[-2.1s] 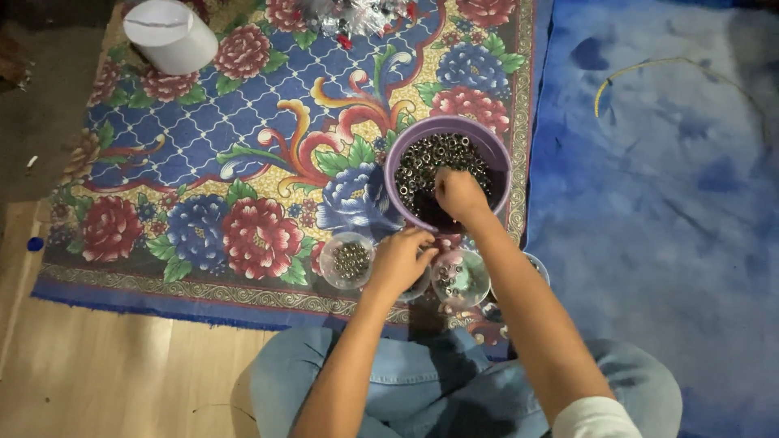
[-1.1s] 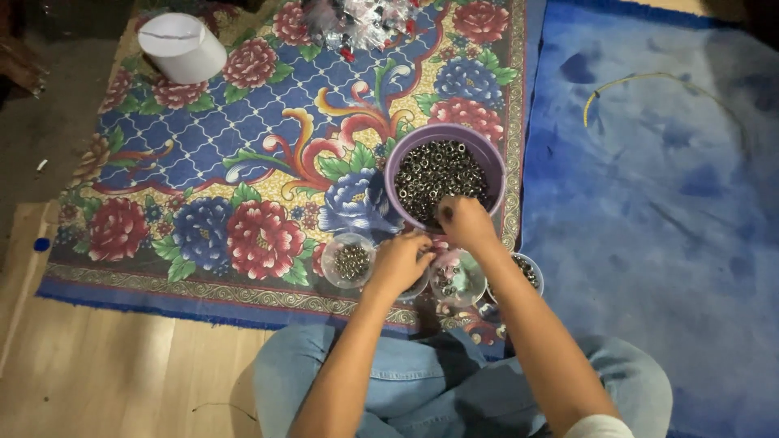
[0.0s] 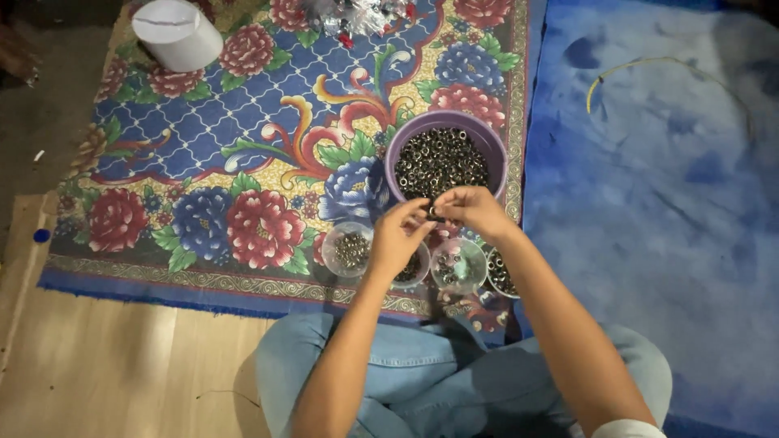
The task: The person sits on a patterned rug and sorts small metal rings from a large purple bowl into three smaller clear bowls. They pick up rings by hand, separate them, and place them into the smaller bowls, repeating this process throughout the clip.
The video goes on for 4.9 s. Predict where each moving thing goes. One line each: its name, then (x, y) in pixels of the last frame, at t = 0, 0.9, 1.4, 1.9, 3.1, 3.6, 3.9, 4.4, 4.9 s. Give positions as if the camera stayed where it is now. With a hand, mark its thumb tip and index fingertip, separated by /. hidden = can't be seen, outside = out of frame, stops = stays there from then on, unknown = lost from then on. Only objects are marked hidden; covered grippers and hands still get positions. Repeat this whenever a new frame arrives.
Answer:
left hand: (432, 227)/(428, 204) (419, 207)/(420, 203) (431, 186)/(435, 193) (427, 186)/(432, 185) (418, 181)/(421, 187) (418, 186)/(421, 191) (419, 187)/(424, 191) (422, 188)/(424, 191) (433, 185)/(432, 185)
right hand: (438, 213)/(436, 206) (453, 265)/(452, 262) (442, 262)/(444, 261) (437, 261)/(439, 258) (438, 264)/(442, 261) (438, 262)/(438, 257) (432, 265)/(431, 257) stops

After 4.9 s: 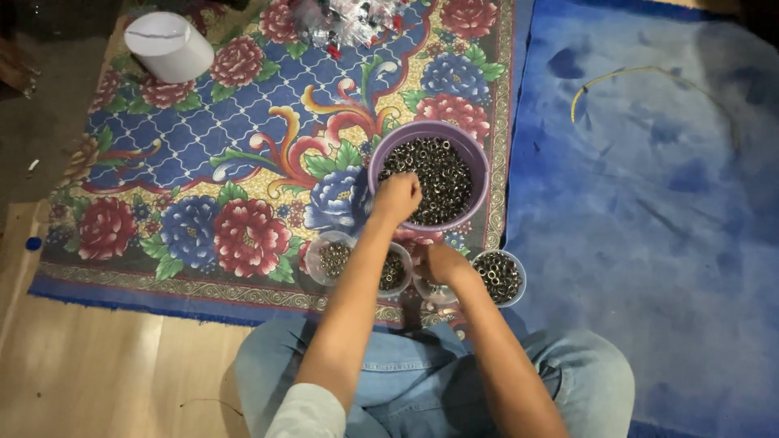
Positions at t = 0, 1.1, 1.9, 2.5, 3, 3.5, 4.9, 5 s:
small metal ring: hidden hidden hidden hidden (446, 204) (418, 234) stops
left hand: (417, 194)/(416, 193) (410, 262)/(414, 246) (405, 245)/(406, 240) (404, 242)/(407, 239) (410, 241)/(411, 235) (412, 237)/(415, 228) (417, 241)/(418, 231) (411, 237)/(412, 225)
right hand: (412, 270)/(417, 267) (416, 252)/(414, 248) (428, 209)/(425, 205) (429, 204)/(426, 205) (445, 214)/(443, 209) (414, 251)/(413, 245) (424, 238)/(423, 238) (425, 234)/(425, 233)

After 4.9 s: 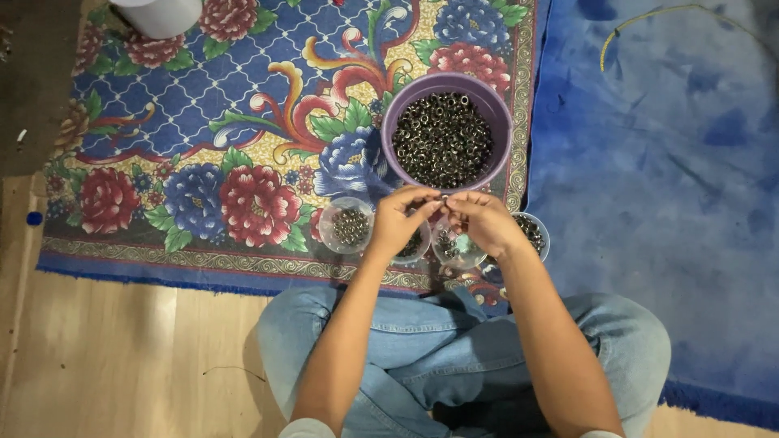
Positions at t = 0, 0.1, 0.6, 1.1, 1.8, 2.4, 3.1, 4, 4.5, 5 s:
left hand: (440, 206)/(441, 195) (433, 201)/(434, 189) (429, 207)/(431, 196) (435, 206)/(437, 193) (440, 212)/(445, 200) (420, 194)/(422, 187) (431, 206)/(433, 195) (418, 239)/(414, 228) (422, 244)/(418, 228) (421, 238)/(417, 221)
right hand: (448, 202)/(446, 202) (450, 198)/(449, 196) (361, 215)/(353, 210) (454, 198)/(449, 187) (450, 208)/(443, 200) (433, 222)/(427, 214) (437, 207)/(434, 199) (461, 225)/(456, 220) (466, 167)/(463, 162) (438, 163)/(433, 153)

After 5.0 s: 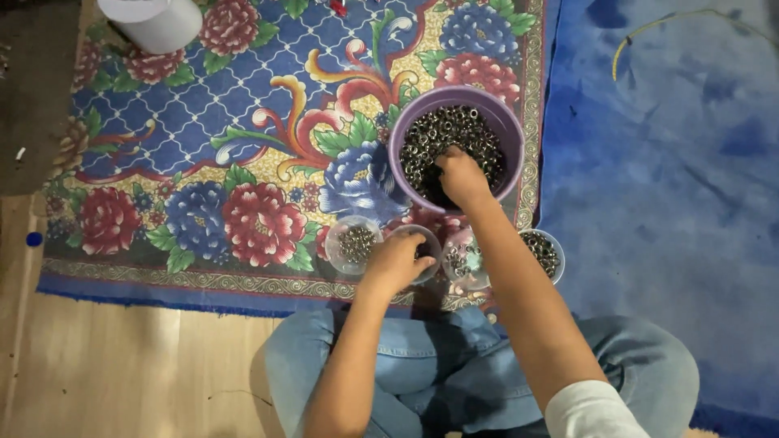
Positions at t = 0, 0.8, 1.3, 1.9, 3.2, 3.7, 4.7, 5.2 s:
small metal ring: hidden (452, 172) (443, 212) (432, 233) hidden hidden hidden hidden
left hand: (430, 261)/(425, 243) (431, 260)/(427, 242) (442, 240)/(441, 212) (427, 237)/(430, 234) (411, 219)/(420, 215) (418, 224)/(423, 221) (430, 168)/(433, 171) (432, 192)/(433, 187)
right hand: (445, 179)/(439, 168) (454, 177)/(451, 167) (449, 213)/(445, 211) (434, 229)/(431, 233) (450, 171)/(446, 166) (476, 246)/(478, 245) (460, 251)/(463, 249) (458, 249)/(462, 243)

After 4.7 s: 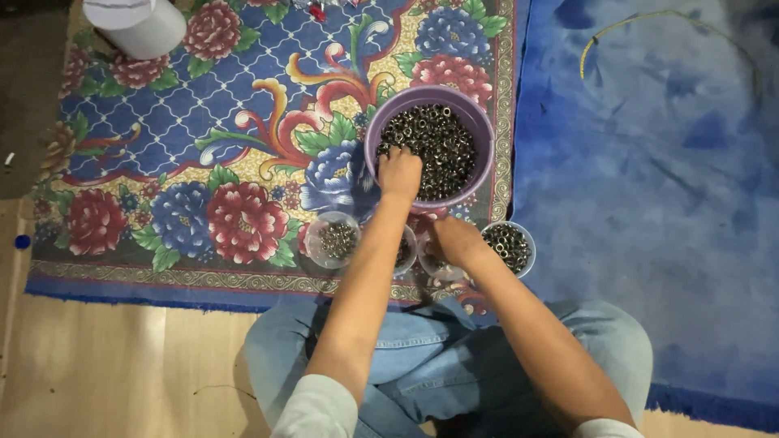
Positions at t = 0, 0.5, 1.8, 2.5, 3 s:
left hand: (409, 166)/(412, 169) (407, 187)/(407, 183) (405, 241)/(405, 239) (418, 165)/(420, 171) (410, 173)/(413, 170)
right hand: (437, 245)/(441, 243) (434, 242)/(439, 237) (456, 246)/(460, 244) (441, 246)/(447, 241) (430, 249)/(444, 242)

